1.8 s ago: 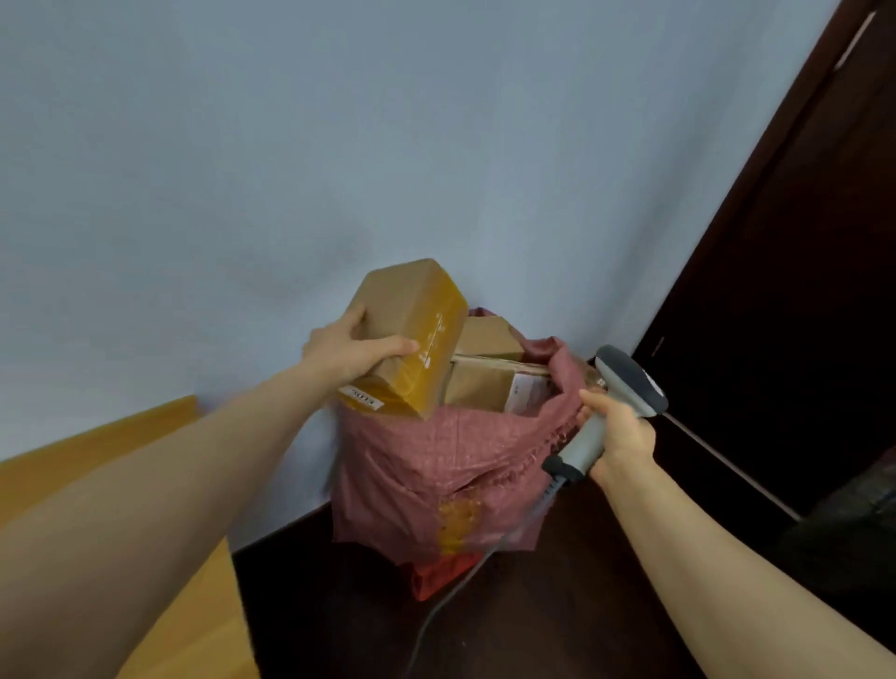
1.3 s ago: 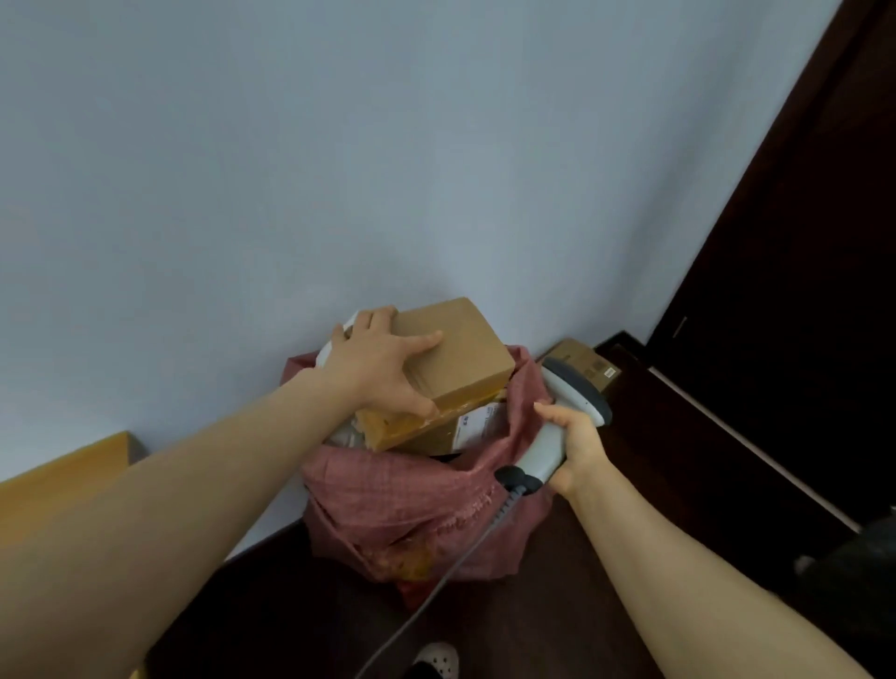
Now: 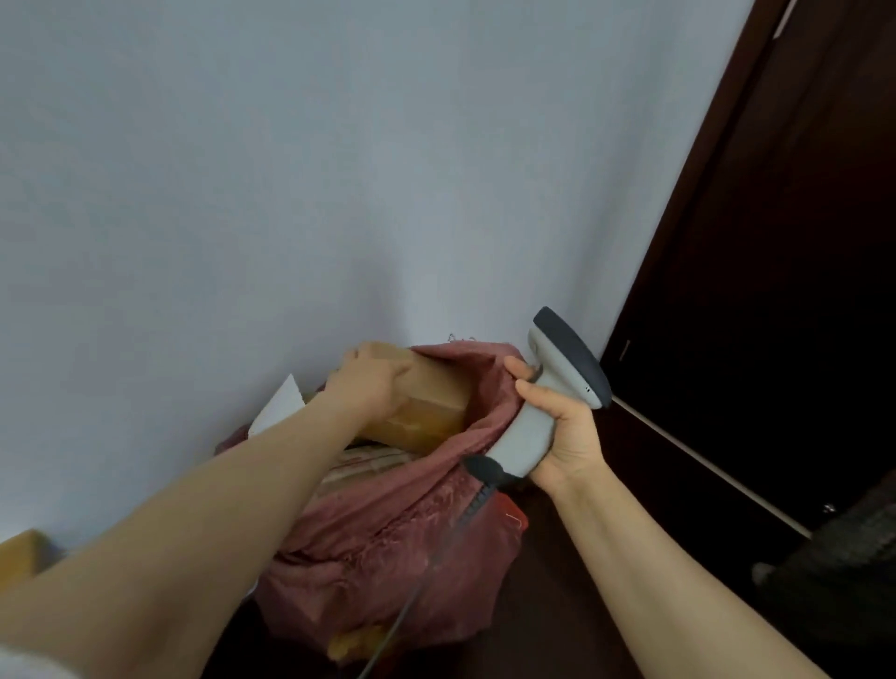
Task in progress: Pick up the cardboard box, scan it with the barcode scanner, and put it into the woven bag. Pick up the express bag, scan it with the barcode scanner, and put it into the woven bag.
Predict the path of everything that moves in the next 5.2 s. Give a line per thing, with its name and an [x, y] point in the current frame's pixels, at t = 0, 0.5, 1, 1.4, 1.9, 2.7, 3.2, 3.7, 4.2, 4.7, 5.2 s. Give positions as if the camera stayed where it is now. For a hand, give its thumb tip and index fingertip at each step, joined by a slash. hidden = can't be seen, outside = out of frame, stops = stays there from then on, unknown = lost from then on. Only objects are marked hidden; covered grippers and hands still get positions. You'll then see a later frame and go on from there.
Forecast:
grey barcode scanner: [542, 403] [469, 398] [439, 413] [442, 416] [471, 379] [486, 433] [504, 475] outside hidden hidden hidden
pink woven bag: [392, 511] [383, 522] [386, 524] [380, 522] [371, 502] [371, 523] [369, 513] [338, 464] stops
left hand: [404, 401]/[411, 365] [244, 442]/[247, 437] [243, 463]/[254, 478] [198, 392]/[215, 409] [153, 318]/[160, 302] [204, 423]/[123, 404] [336, 500]/[322, 478] outside/[189, 642] unknown
right hand: [507, 390]/[498, 367] [432, 396]/[435, 381] [407, 415]/[425, 401] [412, 424]/[420, 408] [439, 375]/[468, 370] [453, 425]/[479, 426] [471, 450]/[504, 460] outside unknown

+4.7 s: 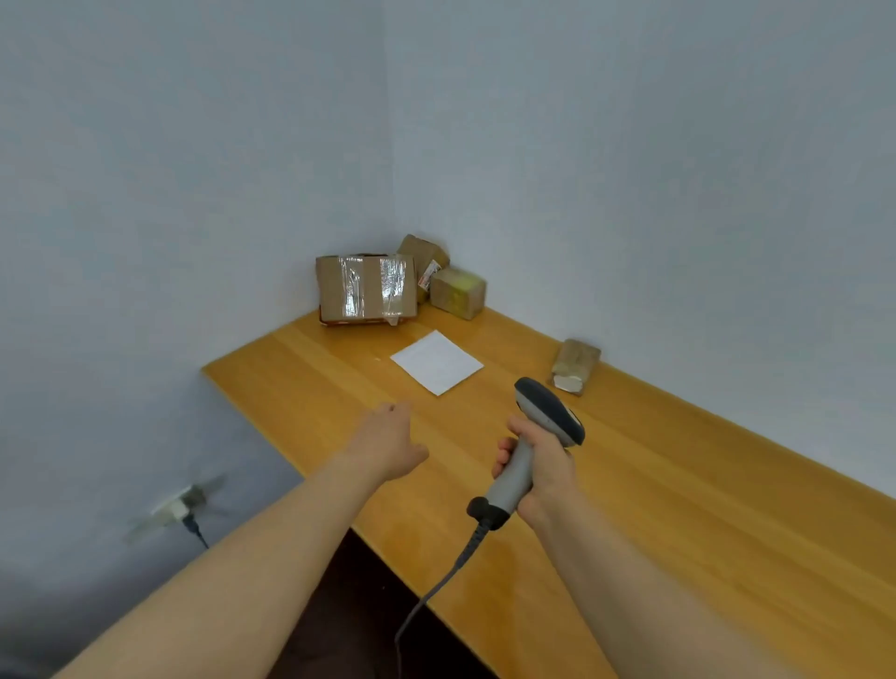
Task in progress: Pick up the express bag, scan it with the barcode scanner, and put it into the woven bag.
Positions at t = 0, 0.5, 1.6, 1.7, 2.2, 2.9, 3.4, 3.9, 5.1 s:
grey barcode scanner: [528, 448] [483, 342] [421, 303] [419, 304] [438, 322] [438, 322] [458, 326] [702, 617] outside
flat white express bag: [437, 361] [437, 361] [436, 304] [437, 302] [440, 296] [446, 300] [476, 315] [628, 463] [843, 548]
left hand: [426, 445]/[409, 396] [437, 388]/[425, 360] [423, 320]/[427, 312] [421, 315]/[425, 308] [423, 304]/[428, 297] [426, 305]/[433, 297] [455, 325]/[458, 317] [605, 474]/[617, 461] [829, 568]/[816, 546]
right hand: [501, 426]/[503, 432] [480, 360]/[482, 364] [432, 322]/[439, 339] [429, 322]/[435, 338] [441, 357]/[450, 351] [449, 360]/[456, 356] [470, 360]/[477, 360] [687, 601]/[708, 620] outside

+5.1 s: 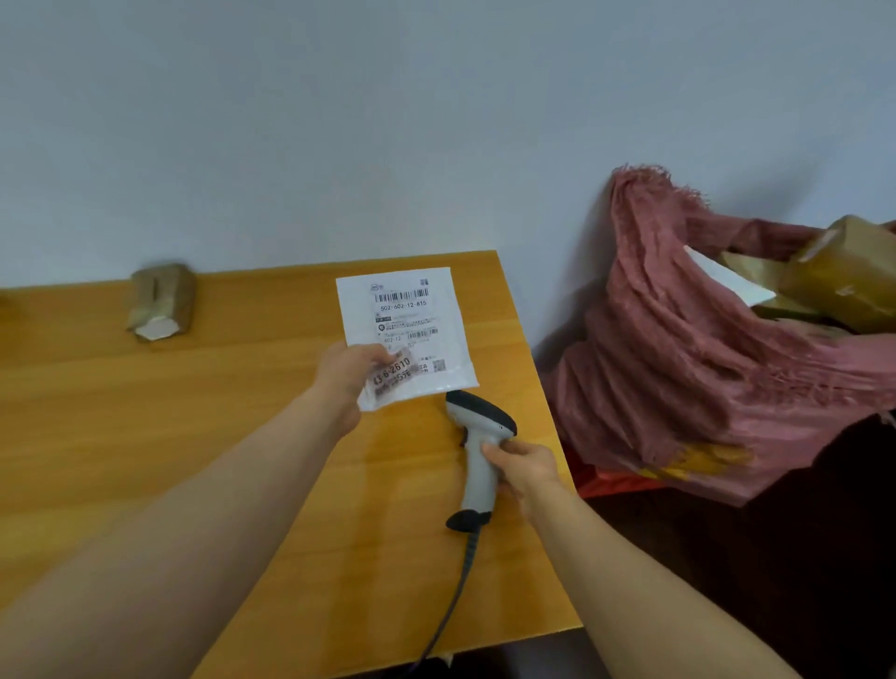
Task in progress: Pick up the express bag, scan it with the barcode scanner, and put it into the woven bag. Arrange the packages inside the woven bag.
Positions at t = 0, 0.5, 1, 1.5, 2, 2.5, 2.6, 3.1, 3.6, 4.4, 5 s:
cardboard box with yellow tape: [847, 273] [847, 273] [847, 273] [847, 273] [847, 273] [872, 290] [875, 300] [858, 236] [845, 215] stops
grey barcode scanner: [480, 455] [583, 483] hidden hidden hidden hidden hidden hidden hidden hidden hidden
pink woven bag: [721, 357] [721, 357] [721, 357] [719, 341] [722, 329] [709, 321] [706, 336] [779, 320] [741, 339] [752, 317] [799, 285]
flat white express bag: [406, 336] [691, 263] [792, 227] [750, 251] [750, 251] [750, 251] [750, 251] hidden hidden hidden hidden
left hand: [395, 364]/[389, 349] [673, 284]/[677, 271] [767, 230]/[772, 217] [723, 193]/[709, 196] [731, 186]/[714, 195] [887, 314]/outside [858, 334]/outside [831, 245]/[845, 221] [741, 214]/[726, 212] [697, 147]/[686, 145] [717, 67]/[743, 71]
right hand: [481, 447]/[488, 449] [767, 367]/[769, 362] outside outside outside [879, 245]/outside [886, 261]/[891, 234] outside [884, 213]/[882, 212] outside outside

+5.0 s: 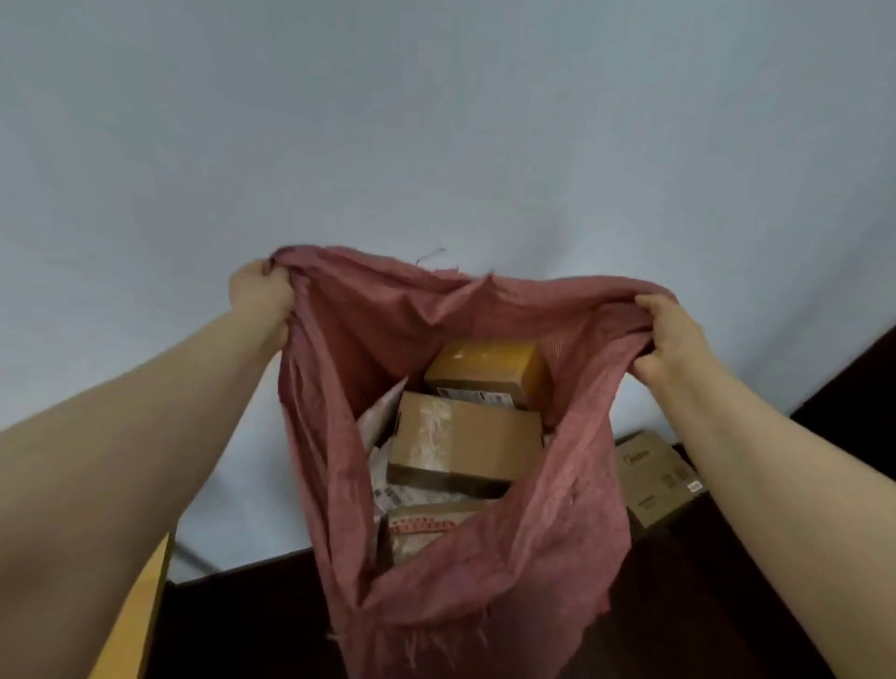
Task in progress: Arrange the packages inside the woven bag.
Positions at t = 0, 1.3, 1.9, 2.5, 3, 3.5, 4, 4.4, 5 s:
pink woven bag: [469, 469] hidden [492, 522] [517, 553] [496, 553] [508, 562] [499, 500] [485, 505] [478, 517]

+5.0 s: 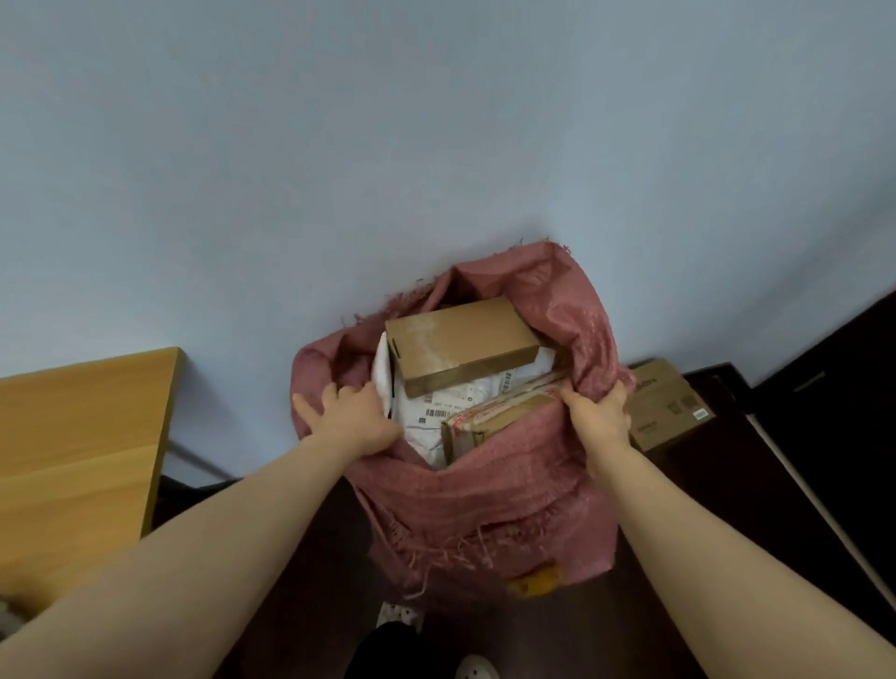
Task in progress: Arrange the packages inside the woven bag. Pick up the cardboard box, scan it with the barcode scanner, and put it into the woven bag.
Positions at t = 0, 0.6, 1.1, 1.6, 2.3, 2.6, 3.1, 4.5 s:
pink woven bag: [469, 434] [439, 470] stops
left hand: [396, 422]/[377, 397] [155, 551]/[156, 479] outside outside outside outside outside outside
right hand: [564, 386]/[619, 379] [312, 474]/[316, 424] outside outside outside outside outside outside

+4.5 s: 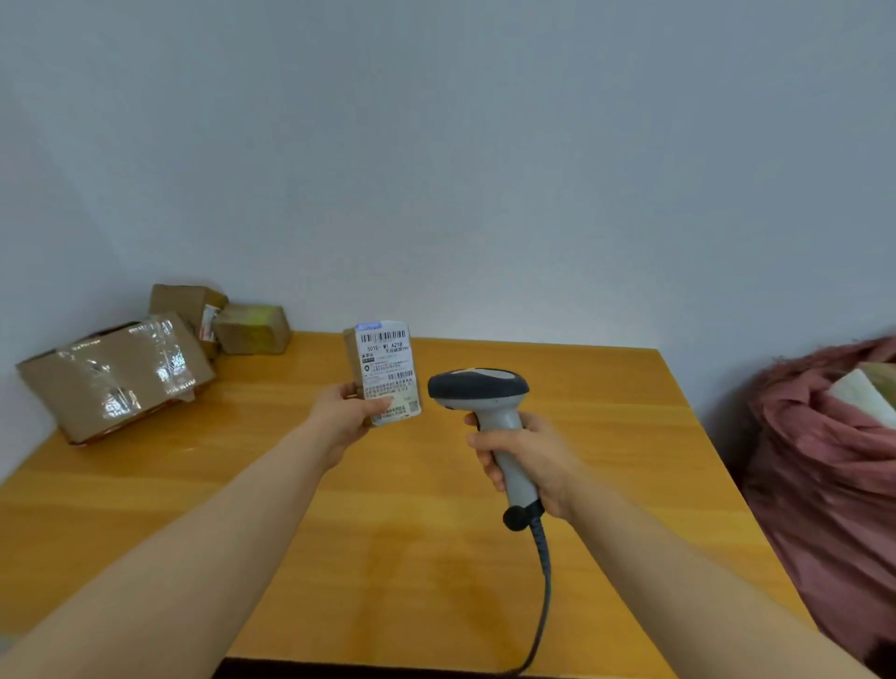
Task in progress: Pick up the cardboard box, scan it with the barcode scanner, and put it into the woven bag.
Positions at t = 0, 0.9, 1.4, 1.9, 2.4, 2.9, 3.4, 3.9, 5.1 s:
grey barcode scanner: [497, 437] [464, 430] [681, 490] outside outside outside [890, 580] [439, 501] [202, 378]
small cardboard box with white label: [384, 371] [366, 364] [537, 406] [879, 448] outside outside outside hidden hidden
left hand: [390, 405]/[380, 389] [371, 395]/[362, 381] [528, 421]/[531, 415] [895, 476]/[873, 458] outside outside [737, 530]/[726, 483] [285, 562]/[273, 501] [96, 381]/[54, 334]
right hand: [466, 442]/[465, 433] [427, 444]/[439, 436] [639, 474]/[646, 475] outside outside outside [843, 570]/[857, 575] [400, 515]/[400, 515] [170, 383]/[173, 379]

